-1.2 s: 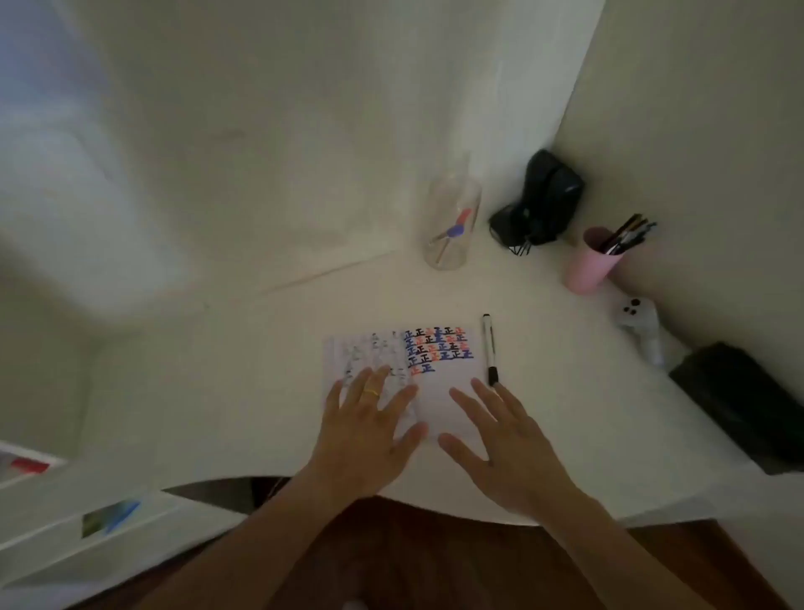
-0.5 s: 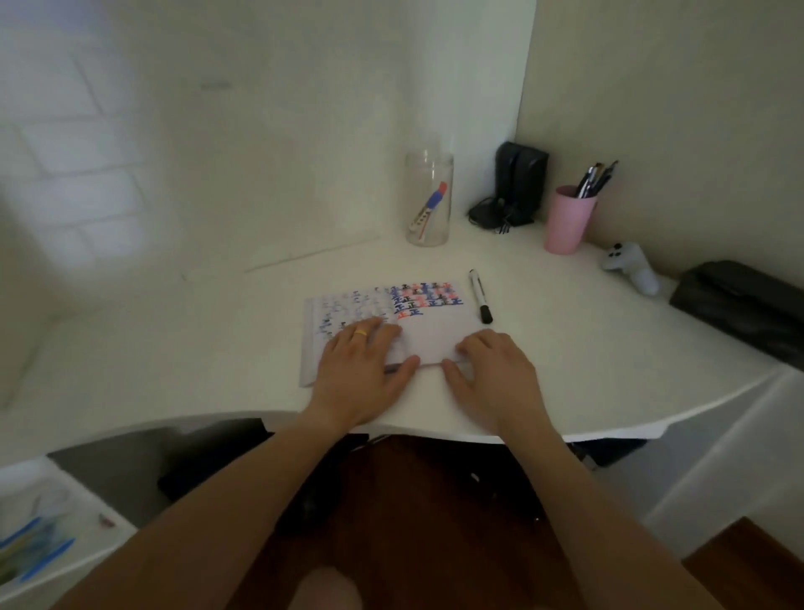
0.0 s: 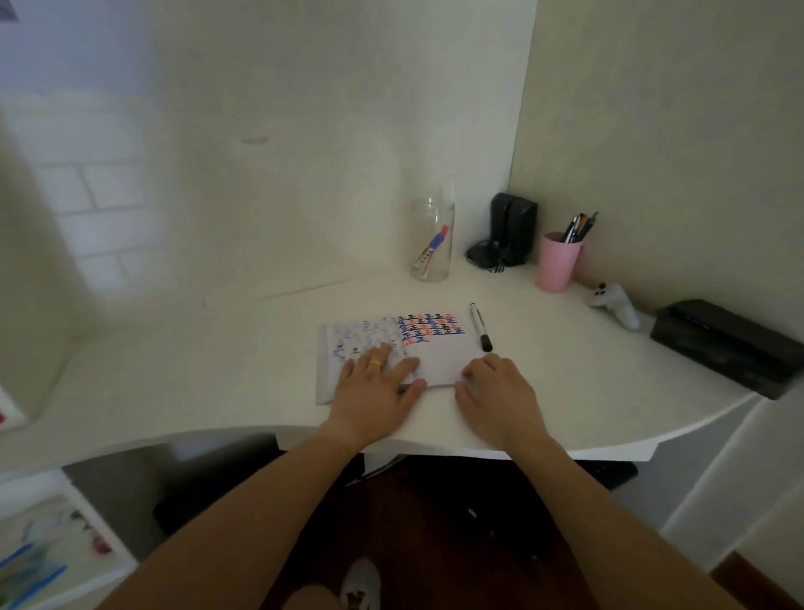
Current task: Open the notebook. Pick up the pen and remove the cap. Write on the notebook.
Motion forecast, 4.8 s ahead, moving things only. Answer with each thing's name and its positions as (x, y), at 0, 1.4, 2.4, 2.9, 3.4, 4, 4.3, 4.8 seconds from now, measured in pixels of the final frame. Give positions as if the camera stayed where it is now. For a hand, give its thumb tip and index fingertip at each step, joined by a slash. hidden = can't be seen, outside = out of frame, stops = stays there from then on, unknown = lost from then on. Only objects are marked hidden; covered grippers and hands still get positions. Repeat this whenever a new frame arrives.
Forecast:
white marker with black end: (479, 322) (446, 293) (464, 292) (466, 309) stops
black marker cap: (486, 343) (410, 313) (394, 298) (406, 326) stops
left hand: (420, 382)/(413, 362) (416, 301)/(416, 299) (396, 293)/(401, 301) (406, 323)/(405, 322) stops
right hand: (459, 384)/(468, 380) (429, 299)/(422, 298) (449, 291)/(442, 293) (441, 325)/(439, 326) stops

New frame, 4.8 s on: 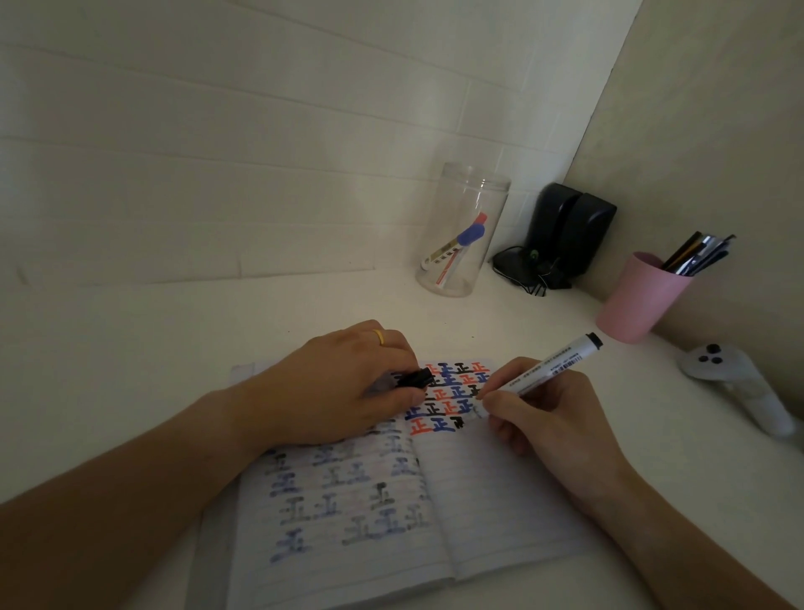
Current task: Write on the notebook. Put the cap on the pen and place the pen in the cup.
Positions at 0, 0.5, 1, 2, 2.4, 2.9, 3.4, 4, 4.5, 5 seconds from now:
white marker with black end: (534, 377) (535, 376) (564, 354) (536, 364) (536, 367) (532, 364) (477, 391) (502, 104) (465, 213) (445, 237)
black marker cap: (416, 379) (416, 379) (417, 374) (449, 353) (446, 359) (436, 342) (425, 338) (538, 40) (495, 116) (449, 199)
left hand: (428, 390)/(423, 379) (428, 391)/(424, 382) (429, 383)/(435, 367) (447, 339)/(439, 355) (443, 327)/(465, 356) (432, 306)/(413, 367) (411, 300)/(407, 323) (398, 298)/(379, 309) (394, 300)/(375, 310) (398, 314)/(378, 308)
right hand: (482, 399)/(483, 403) (485, 400)/(488, 406) (528, 351)/(515, 341) (517, 357)/(488, 348) (510, 361)/(487, 352) (544, 337)/(475, 341) (470, 392)/(463, 333) (516, 97)/(545, 25) (483, 161)/(478, 159) (490, 296)/(492, 294)

